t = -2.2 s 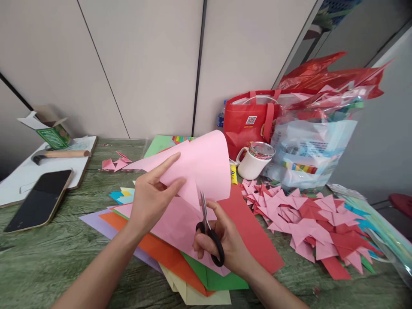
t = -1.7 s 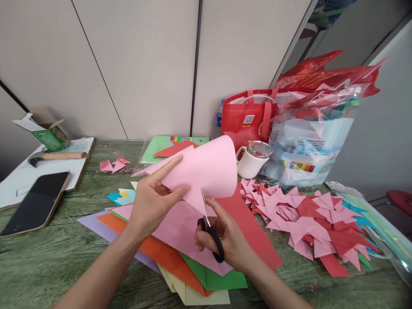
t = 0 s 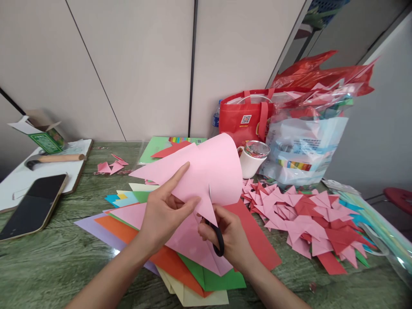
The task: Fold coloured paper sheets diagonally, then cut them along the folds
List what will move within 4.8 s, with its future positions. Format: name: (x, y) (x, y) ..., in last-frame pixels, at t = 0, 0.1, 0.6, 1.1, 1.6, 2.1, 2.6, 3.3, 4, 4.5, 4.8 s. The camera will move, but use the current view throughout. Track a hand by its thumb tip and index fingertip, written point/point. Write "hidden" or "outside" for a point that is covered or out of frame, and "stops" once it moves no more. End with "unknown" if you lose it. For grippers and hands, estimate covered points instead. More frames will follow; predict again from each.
folded pink paper sheet: (203, 170) (203, 170) (203, 171) (201, 167) (196, 163) (198, 163) (198, 163) (198, 163) (202, 168) stops
black-handled scissors: (215, 228) (215, 228) (215, 227) (217, 234) (219, 239) (220, 241) stops
left hand: (199, 198)/(187, 164) (199, 199)/(187, 163) (200, 199)/(187, 163) (188, 183)/(184, 169) (192, 190)/(189, 171) (192, 193)/(189, 173) (192, 193)/(189, 172) (193, 193)/(189, 172) (198, 197)/(198, 176) stops
right hand: (194, 232)/(200, 222) (194, 231)/(201, 223) (196, 227)/(200, 221) (196, 222)/(200, 223) (195, 226)/(198, 217) (195, 227)/(200, 215) (197, 224)/(201, 220) (197, 223)/(201, 220) (198, 224)/(204, 212) stops

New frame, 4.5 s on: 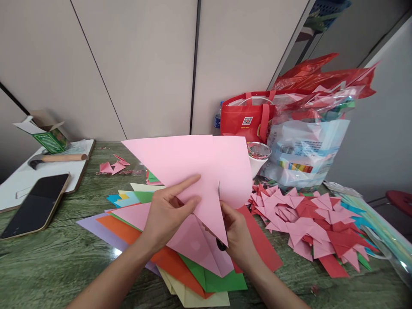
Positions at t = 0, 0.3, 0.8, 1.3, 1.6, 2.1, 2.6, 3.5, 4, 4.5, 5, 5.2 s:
black-handled scissors: (221, 245) (221, 244) (221, 245) (221, 244) (224, 234) (219, 245) (222, 188) stops
left hand: (201, 199)/(200, 177) (200, 199)/(199, 177) (201, 199)/(200, 177) (201, 198)/(200, 177) (199, 195)/(194, 169) (192, 189)/(190, 172) (194, 193)/(194, 175) (195, 194)/(195, 174) stops
right hand: (199, 225)/(204, 212) (200, 224)/(204, 213) (201, 222)/(202, 212) (205, 225)/(203, 214) (207, 226)/(205, 215) (199, 227)/(202, 213) (202, 221)/(202, 198) (200, 223)/(202, 202) (202, 220)/(203, 202) (201, 223)/(203, 201) (202, 220)/(208, 211) (204, 219)/(209, 212)

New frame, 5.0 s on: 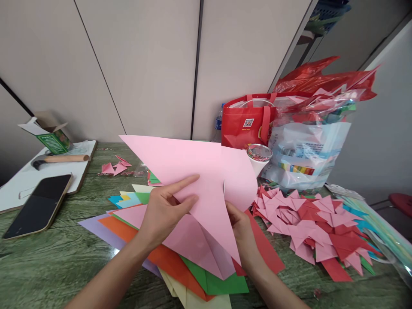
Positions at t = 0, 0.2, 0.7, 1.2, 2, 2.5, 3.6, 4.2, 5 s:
folded pink paper sheet: (206, 177) (206, 177) (206, 178) (210, 182) (210, 182) (209, 182) (205, 184) (196, 198) (187, 202)
black-handled scissors: (224, 188) (224, 187) (224, 184) (229, 186) (228, 185) (232, 219) (228, 185) (218, 193) (209, 200)
left hand: (199, 197)/(199, 177) (199, 198)/(199, 177) (200, 199)/(201, 177) (203, 202)/(203, 181) (203, 201)/(204, 180) (201, 198)/(195, 172) (194, 192)/(194, 175) (183, 208)/(177, 190) (174, 216)/(167, 197)
right hand: (204, 222)/(210, 213) (206, 221)/(211, 213) (204, 222)/(209, 208) (207, 220)/(212, 206) (208, 218)/(213, 208) (211, 214)/(211, 203) (207, 219)/(209, 198) (202, 227)/(204, 212) (198, 236)/(198, 222)

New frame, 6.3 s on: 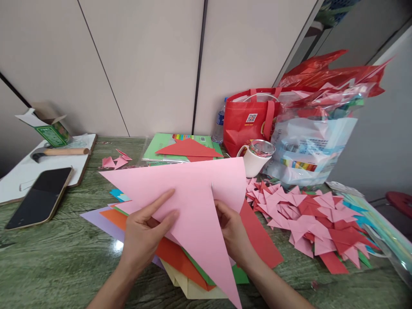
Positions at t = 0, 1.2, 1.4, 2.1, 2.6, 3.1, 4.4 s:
folded pink paper sheet: (192, 198) (192, 201) (192, 201) (193, 200) (194, 201) (193, 200) (149, 269)
black-handled scissors: (213, 194) (220, 221) (220, 221) (214, 192) (214, 190) (214, 190) (234, 244)
left hand: (178, 213)/(172, 193) (177, 211)/(171, 194) (177, 211)/(170, 194) (177, 212)/(169, 194) (177, 213)/(169, 194) (177, 212)/(170, 194) outside/(181, 286)
right hand: (199, 226)/(200, 211) (199, 224)/(200, 209) (199, 224)/(199, 208) (199, 223)/(200, 209) (200, 223)/(200, 208) (200, 224)/(200, 207) (230, 230)/(223, 221)

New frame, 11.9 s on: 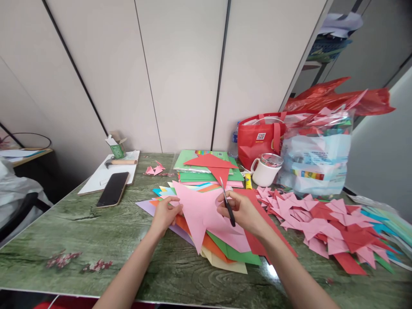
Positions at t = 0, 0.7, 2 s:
folded pink paper sheet: (203, 212) (213, 220) (231, 217)
black-handled scissors: (227, 203) (247, 200) (263, 208)
left hand: (186, 204)/(181, 201) (187, 211)/(190, 200) (130, 178)/(114, 178)
right hand: (218, 211)/(221, 205) (232, 208)/(238, 206) (266, 210)/(255, 207)

